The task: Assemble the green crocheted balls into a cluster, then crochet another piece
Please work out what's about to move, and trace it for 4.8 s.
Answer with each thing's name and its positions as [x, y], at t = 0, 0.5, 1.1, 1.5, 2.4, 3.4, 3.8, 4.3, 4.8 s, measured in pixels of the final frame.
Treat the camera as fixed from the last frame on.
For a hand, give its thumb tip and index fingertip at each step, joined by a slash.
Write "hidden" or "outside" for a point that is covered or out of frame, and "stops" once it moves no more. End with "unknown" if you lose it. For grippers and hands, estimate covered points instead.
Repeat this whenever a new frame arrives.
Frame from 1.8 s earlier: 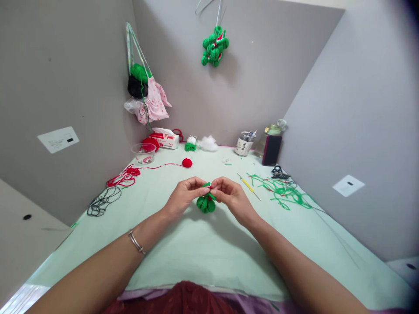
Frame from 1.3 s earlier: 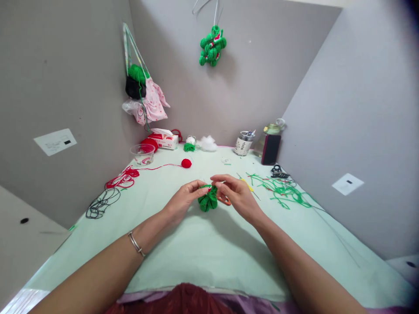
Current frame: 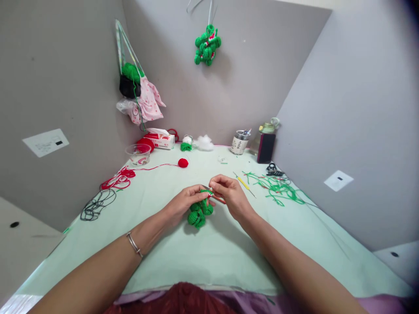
green crocheted ball cluster: [199, 213] [198, 216] [193, 196] [195, 197] [195, 200] [200, 215] [200, 214] [201, 215] [198, 205]
orange thread snips: [216, 197] [216, 197] [216, 197] [216, 197] [216, 197] [216, 197] [216, 197] [216, 197] [209, 190]
left hand: [211, 193]/[210, 198] [216, 200]/[212, 203] [204, 185]/[203, 185] [204, 185]/[203, 184] [206, 187]/[205, 188] [216, 204]/[213, 209] [215, 202]/[213, 204] [214, 202]/[212, 207] [203, 184]/[204, 188]
right hand: [208, 185]/[211, 189] [213, 179]/[216, 187] [218, 181]/[217, 185] [216, 186]/[212, 191] [208, 190]/[207, 190] [209, 182]/[211, 187] [220, 179]/[223, 183] [213, 185]/[213, 190] [214, 194]/[211, 195]

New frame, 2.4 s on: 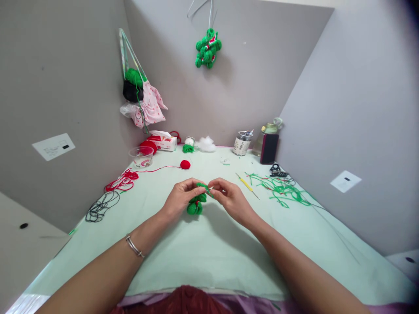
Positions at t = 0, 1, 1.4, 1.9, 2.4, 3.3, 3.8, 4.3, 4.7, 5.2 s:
green crocheted ball cluster: [197, 201] [202, 217] [202, 216] [203, 217] [199, 207] [201, 207] [202, 209] [199, 203] stops
orange thread snips: [213, 195] [213, 195] [213, 195] [213, 195] [211, 191] [210, 191] [209, 195] [214, 187] [222, 191] [231, 196]
short green yarn strand: hidden hidden hidden hidden [194, 179] [192, 180] [193, 181] [185, 176] [185, 177] [217, 144]
left hand: [208, 189]/[207, 190] [218, 206]/[215, 211] [216, 204]/[215, 206] [216, 204]/[214, 209] [204, 186]/[206, 189] [203, 181]/[205, 184] [204, 183]/[207, 187] [196, 177]/[200, 181] [195, 179]/[199, 181] [230, 150]/[229, 150]
right hand: [210, 191]/[208, 191] [211, 184]/[212, 188] [222, 180]/[225, 185] [215, 186]/[215, 191] [216, 196]/[213, 197] [210, 193]/[211, 198] [211, 193]/[214, 202] [204, 202]/[211, 198] [199, 201]/[206, 201] [201, 203]/[202, 205]

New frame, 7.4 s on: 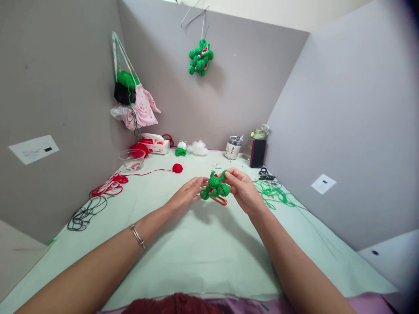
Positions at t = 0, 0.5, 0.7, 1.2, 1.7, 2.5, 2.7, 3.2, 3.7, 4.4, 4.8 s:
green crocheted ball cluster: [215, 187] [218, 188] [211, 190] [217, 199] [211, 194] [202, 195] [191, 194] [188, 182] [187, 148] [201, 71] [207, 36]
left hand: [204, 177]/[213, 181] [211, 189]/[210, 185] [211, 186]/[210, 180] [206, 181]/[216, 191] [214, 191]/[216, 199] [205, 184]/[199, 187] [197, 182]/[191, 185] [190, 169]/[185, 173] [190, 132]/[188, 137] [169, 121]/[170, 124] [172, 128]/[174, 130]
right hand: [225, 172]/[225, 176] [222, 175]/[223, 178] [215, 181]/[215, 183] [217, 178]/[217, 183] [219, 176]/[221, 182] [214, 171]/[211, 179] [237, 175]/[237, 176] [256, 178]/[251, 179] [188, 136]/[189, 140] unknown

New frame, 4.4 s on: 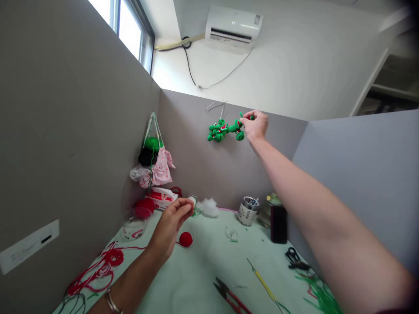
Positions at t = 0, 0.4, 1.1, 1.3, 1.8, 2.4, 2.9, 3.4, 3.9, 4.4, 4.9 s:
green crocheted ball cluster: [223, 147] [227, 120] [229, 127] stops
left hand: [193, 204]/[193, 204] [194, 209]/[196, 211] [204, 221]/[205, 224] [202, 221]/[203, 223] [214, 255]/[213, 256] [226, 296]/[224, 300] [210, 305]/[206, 298] [173, 271]/[173, 275] [162, 258]/[162, 259] [158, 254]/[157, 253] [167, 260]/[167, 258]

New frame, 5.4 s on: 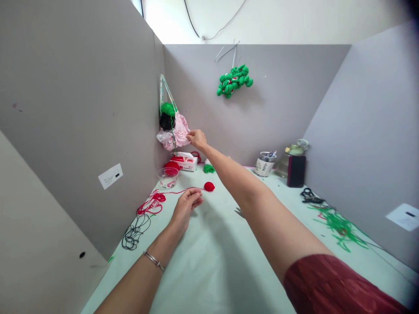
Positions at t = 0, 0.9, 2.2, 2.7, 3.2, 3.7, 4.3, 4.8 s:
small bundle of green yarn: [209, 168] hidden [250, 202] [249, 204] [247, 210] [243, 216] [241, 222] [240, 250]
left hand: [201, 192]/[200, 192] [207, 196]/[206, 198] [237, 199]/[246, 204] [232, 206]/[229, 213] [223, 197]/[219, 206] [237, 210]/[229, 212] [229, 206]/[228, 215] [230, 205]/[228, 218]

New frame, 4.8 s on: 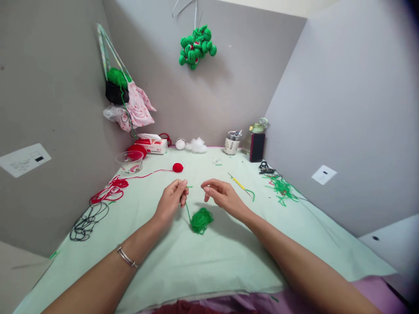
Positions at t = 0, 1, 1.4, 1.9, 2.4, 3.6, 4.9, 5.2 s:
small bundle of green yarn: [201, 220] [198, 214] [197, 196] [194, 194] [195, 198] [199, 194] [211, 182] [205, 188]
left hand: [188, 180]/[187, 193] [197, 210]/[196, 213] [195, 190]/[195, 196] [193, 186]/[191, 193] [197, 189]/[195, 197] [192, 184]/[195, 192] [137, 161]/[137, 163] [186, 180]/[185, 170]
right hand: [205, 189]/[200, 190] [228, 179]/[223, 176] [208, 194]/[200, 185] [214, 183]/[210, 183] [206, 197]/[201, 196] [205, 197]/[201, 191] [220, 176]/[219, 175] [216, 182]/[214, 181]

